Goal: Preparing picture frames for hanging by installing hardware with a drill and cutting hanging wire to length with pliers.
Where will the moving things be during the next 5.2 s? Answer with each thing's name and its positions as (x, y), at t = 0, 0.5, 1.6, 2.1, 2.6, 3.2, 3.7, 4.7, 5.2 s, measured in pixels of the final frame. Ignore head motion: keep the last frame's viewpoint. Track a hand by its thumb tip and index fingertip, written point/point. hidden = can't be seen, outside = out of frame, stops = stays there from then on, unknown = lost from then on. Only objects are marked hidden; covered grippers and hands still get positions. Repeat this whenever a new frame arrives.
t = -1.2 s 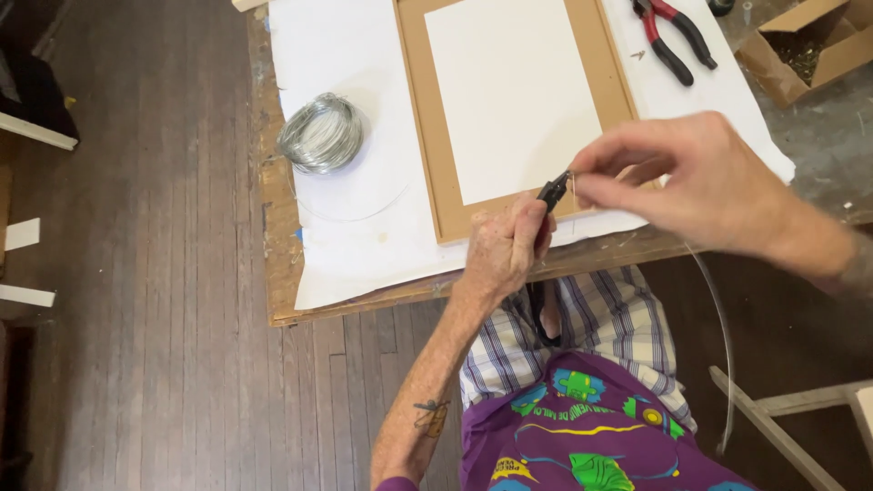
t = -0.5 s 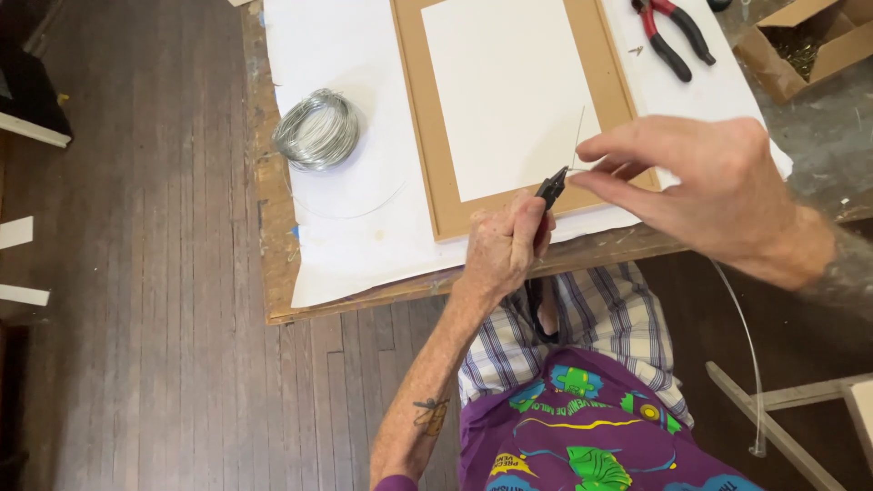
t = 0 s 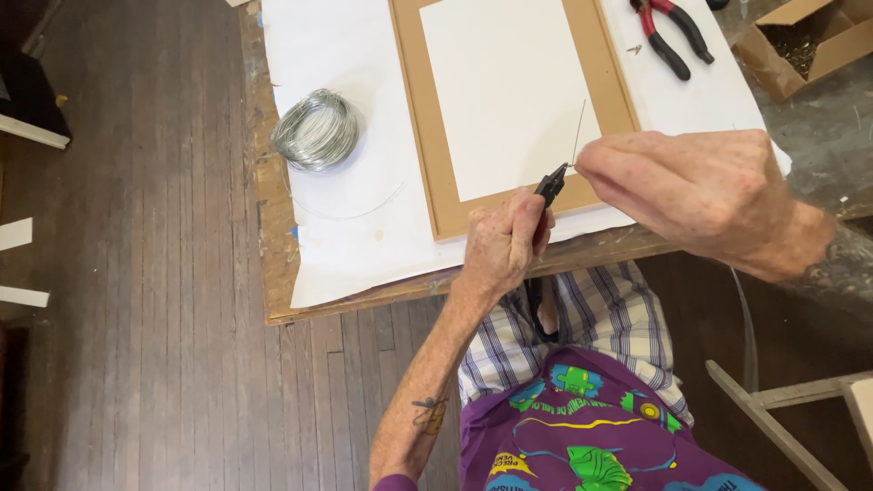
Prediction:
small red-handled pliers with black jaws: (547, 192) (550, 193) (549, 188) (558, 198) (577, 189) (602, 243) (612, 198) (582, 197) (584, 198)
cut length of thin silver wire: (730, 267) (699, 249) (741, 273) (734, 248) (655, 127) (644, 93) (522, 95) (488, 100) (486, 104)
left hand: (533, 200)/(548, 229) (538, 201)/(549, 233) (536, 198)/(553, 228) (544, 209)/(557, 234) (509, 196)/(564, 195) (553, 232)/(562, 229) (539, 186)/(542, 190) (556, 194)/(552, 151) (560, 206)/(560, 145)
right hand: (579, 168)/(585, 152) (581, 178)/(574, 204) (579, 162)/(581, 143) (596, 169)/(590, 208) (575, 199)/(556, 219) (602, 272)/(577, 287) (603, 225)/(590, 221) (575, 213)/(590, 212) (576, 214)/(603, 225)

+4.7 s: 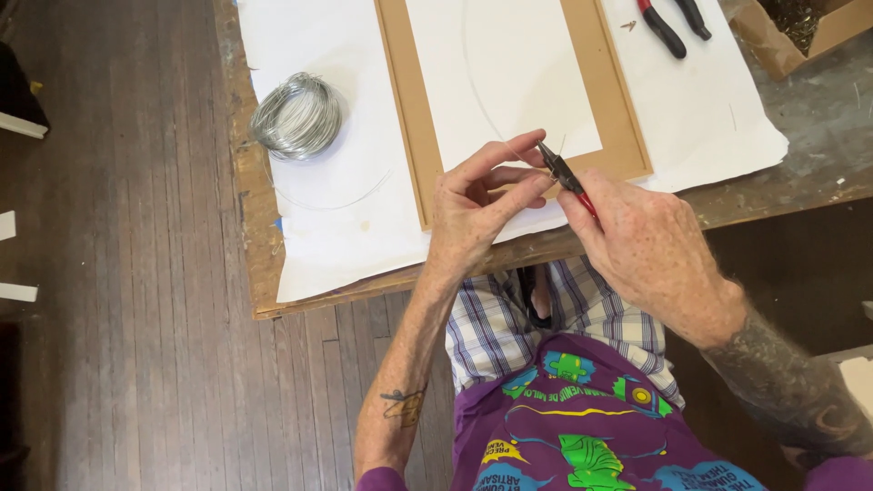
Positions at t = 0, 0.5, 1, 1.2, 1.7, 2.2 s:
small red-handled pliers with black jaws: (573, 185) (574, 186) (573, 195) (568, 202) (570, 205) (578, 201)
cut length of thin silver wire: (473, 85) (471, 88) (472, 88) (495, 84) (500, 79) (491, 77)
left hand: (545, 183)/(541, 138) (549, 195)/(549, 132) (546, 198)/(550, 148) (543, 192)/(551, 155) (546, 199)/(545, 140) (555, 194)/(547, 125)
right hand: (565, 202)/(581, 200) (566, 203)/(595, 214) (568, 217)/(595, 225) (561, 222)/(588, 222) (566, 224)/(578, 216) (548, 214)/(543, 207)

